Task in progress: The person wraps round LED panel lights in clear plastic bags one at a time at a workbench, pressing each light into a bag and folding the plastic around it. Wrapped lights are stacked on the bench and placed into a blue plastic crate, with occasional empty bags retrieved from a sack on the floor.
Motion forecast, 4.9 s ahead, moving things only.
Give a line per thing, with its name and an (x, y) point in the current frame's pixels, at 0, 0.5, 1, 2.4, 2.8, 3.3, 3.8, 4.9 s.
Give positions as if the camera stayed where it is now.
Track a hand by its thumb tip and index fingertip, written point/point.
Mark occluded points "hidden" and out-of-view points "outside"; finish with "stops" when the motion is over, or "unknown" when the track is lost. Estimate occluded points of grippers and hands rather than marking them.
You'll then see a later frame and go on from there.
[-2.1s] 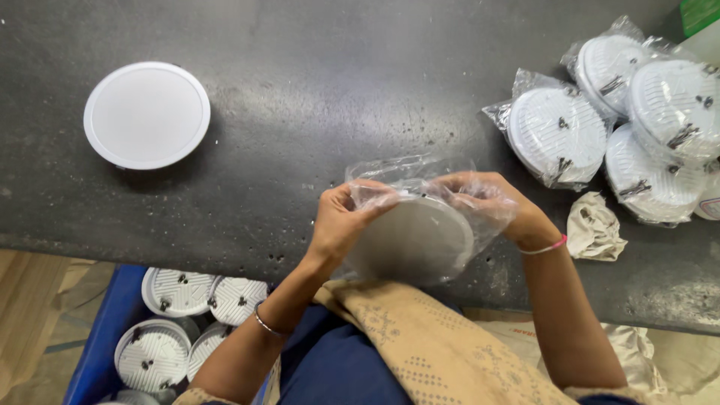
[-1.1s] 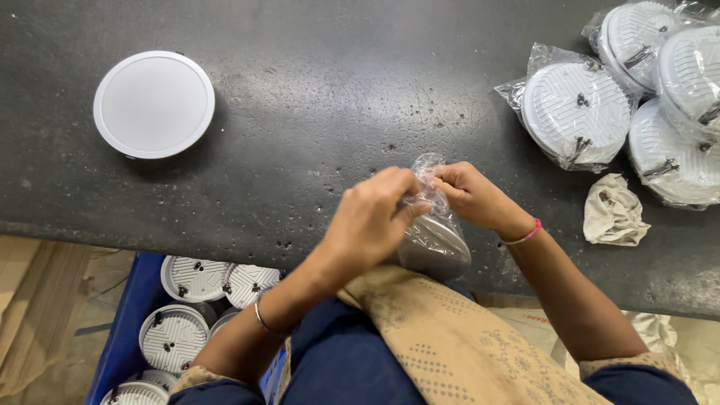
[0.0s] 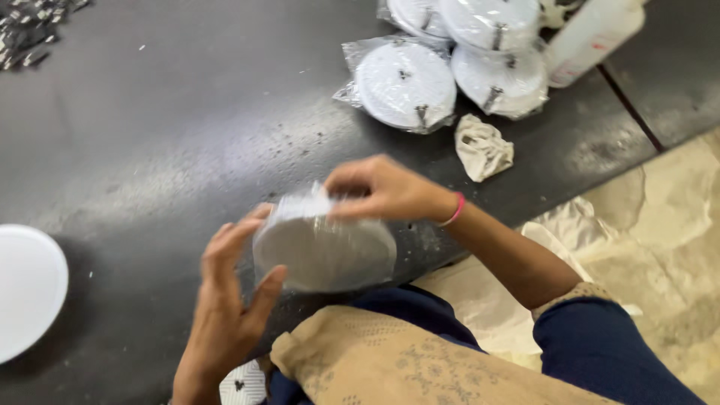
round LED light in clear bag: (326, 250) (415, 61) (421, 72) stops
clear plastic bag: hidden hidden hidden hidden (628, 232) (382, 197) (250, 229) (249, 211)
white woven sack with orange print: (501, 295) (501, 295) (501, 295) (573, 315) (597, 278) (545, 292) hidden hidden
left hand: (275, 269)/(253, 224) (300, 261)/(279, 221) (469, 279)/(480, 265) (533, 292)/(534, 241) (586, 283)/(555, 198) (296, 214)/(273, 196) (204, 247)/(210, 240) (180, 240)/(172, 252)
right hand: (342, 207)/(335, 192) (457, 82)/(448, 80) (551, 245)/(565, 241) (506, 299)/(505, 294) (676, 247)/(668, 232) (467, 169)/(454, 154) (336, 186)/(330, 184) (314, 175)/(309, 178)

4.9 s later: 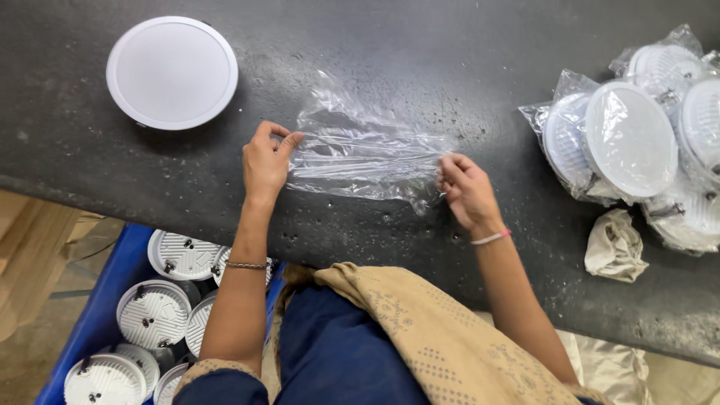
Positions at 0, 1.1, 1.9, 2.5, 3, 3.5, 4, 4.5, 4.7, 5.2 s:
round white LED panel light: (172, 72) (172, 72) (172, 72) (172, 72) (174, 71) (345, 52) (460, 221) (437, 208) (432, 194) (428, 182)
clear plastic bag: (369, 152) (359, 137) (322, 168) (344, 179) (338, 175) (332, 178) (327, 163) (337, 124) (350, 122) (396, 127)
left hand: (303, 134)/(288, 138) (319, 172)/(296, 115) (268, 171)/(244, 119) (353, 169)/(331, 124) (344, 159)/(325, 122) (356, 166)/(328, 124) (383, 191)/(389, 158) (399, 197)/(411, 156) (414, 194)/(427, 155) (451, 222)/(462, 175)
right hand: (443, 161)/(435, 161) (386, 183)/(382, 155) (364, 207)/(364, 160) (376, 162)/(361, 138) (190, 131)/(157, 103) (413, 28)/(408, 28) (512, 256)/(504, 238) (459, 256)/(456, 222) (452, 245)/(449, 211) (447, 229)/(449, 201)

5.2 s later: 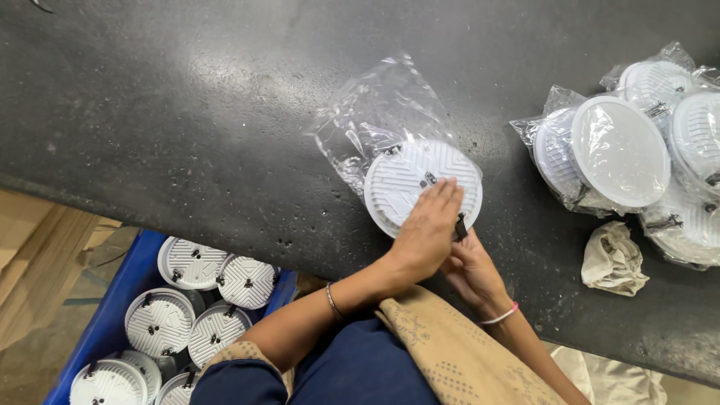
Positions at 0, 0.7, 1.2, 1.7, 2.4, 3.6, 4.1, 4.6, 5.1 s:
round white LED panel light: (423, 190) (418, 175) (411, 166) (435, 229) (422, 249) (433, 258) stops
clear plastic bag: (391, 137) (421, 184) (417, 178) (434, 206) (427, 236) (433, 242) stops
left hand: (447, 231)/(457, 184) (456, 256)/(483, 226) (395, 186)/(433, 175) (417, 208)/(420, 184) (426, 211)/(430, 191) (412, 222)/(414, 207) (423, 218)/(425, 205) (421, 229)/(422, 208) (424, 234)/(427, 215)
right hand: (444, 239)/(447, 211) (455, 216)/(442, 214) (418, 219)/(419, 191) (519, 207)/(505, 193) (441, 234)/(433, 220) (454, 223)/(429, 214) (434, 242)/(427, 225) (445, 237)/(430, 227) (448, 219)/(432, 212)

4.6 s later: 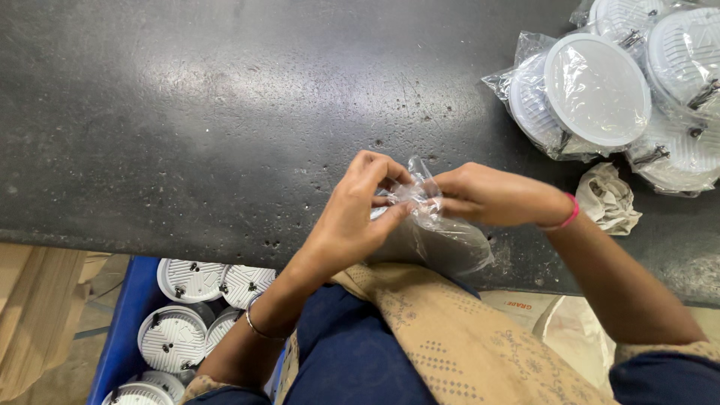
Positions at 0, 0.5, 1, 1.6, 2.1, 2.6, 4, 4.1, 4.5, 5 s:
round white LED panel light: (422, 236) (423, 233) (422, 233) (435, 236) (434, 240) (597, 100) hidden hidden hidden hidden
clear plastic bag: (425, 223) (423, 221) (424, 221) (438, 230) (435, 237) (597, 100) hidden hidden hidden hidden
white woven sack with orange print: (557, 332) (557, 332) (557, 332) (557, 332) (557, 332) (557, 332) (517, 389) (513, 399) outside (554, 368)
left hand: (405, 206)/(403, 185) (409, 211)/(408, 191) (413, 215)/(394, 167) (417, 213)/(425, 199) (410, 225)/(406, 183) (385, 203)/(374, 152) (500, 352)/(518, 349) (501, 375)/(529, 364) outside (561, 370)/(598, 331)
right hand: (432, 210)/(416, 201) (433, 191)/(417, 186) (427, 192)/(427, 190) (430, 183)/(424, 194) (435, 220)/(420, 207) (584, 183)/(614, 138) (472, 403)/outside outside outside (535, 381)/(539, 390)

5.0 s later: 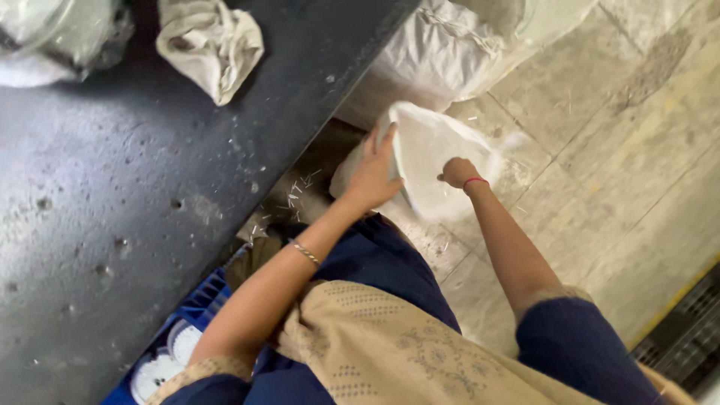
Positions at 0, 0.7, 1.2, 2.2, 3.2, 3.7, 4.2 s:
white woven sack with orange print: (425, 161) (392, 147) (411, 164) hidden hidden hidden hidden
bunch of clear plastic bags: hidden (476, 87) (354, 86) (92, 355) hidden hidden (143, 320)
left hand: (402, 181)/(391, 121) (385, 172)/(360, 132) (269, 144)/(263, 116) outside/(164, 399) outside/(311, 396) outside outside
right hand: (433, 178)/(444, 177) (523, 137)/(518, 127) (456, 97)/(446, 96) (87, 379)/(4, 380) unknown

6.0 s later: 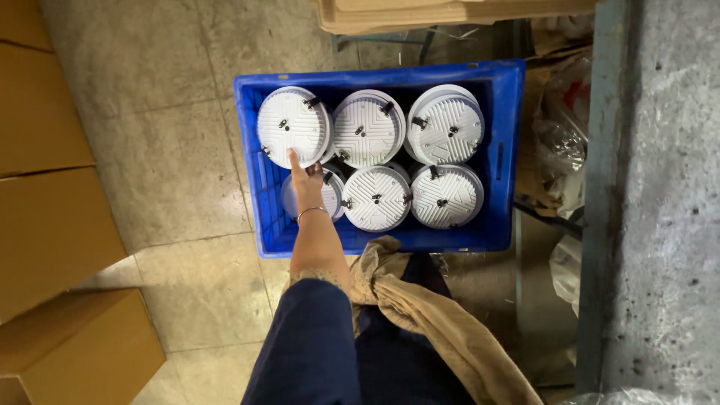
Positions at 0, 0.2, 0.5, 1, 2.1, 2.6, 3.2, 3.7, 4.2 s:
bunch of clear plastic bags: hidden (626, 397) (617, 403) outside outside outside outside outside outside
round white LED panel light: (292, 127) (290, 129) (300, 144) (588, 276) outside outside stops
round white LED panel light: hidden hidden hidden (572, 374) outside outside stops
left hand: (280, 137)/(293, 138) (280, 136)/(288, 135) (293, 166)/(296, 151) (549, 301)/(531, 239) (711, 247)/outside outside outside outside outside

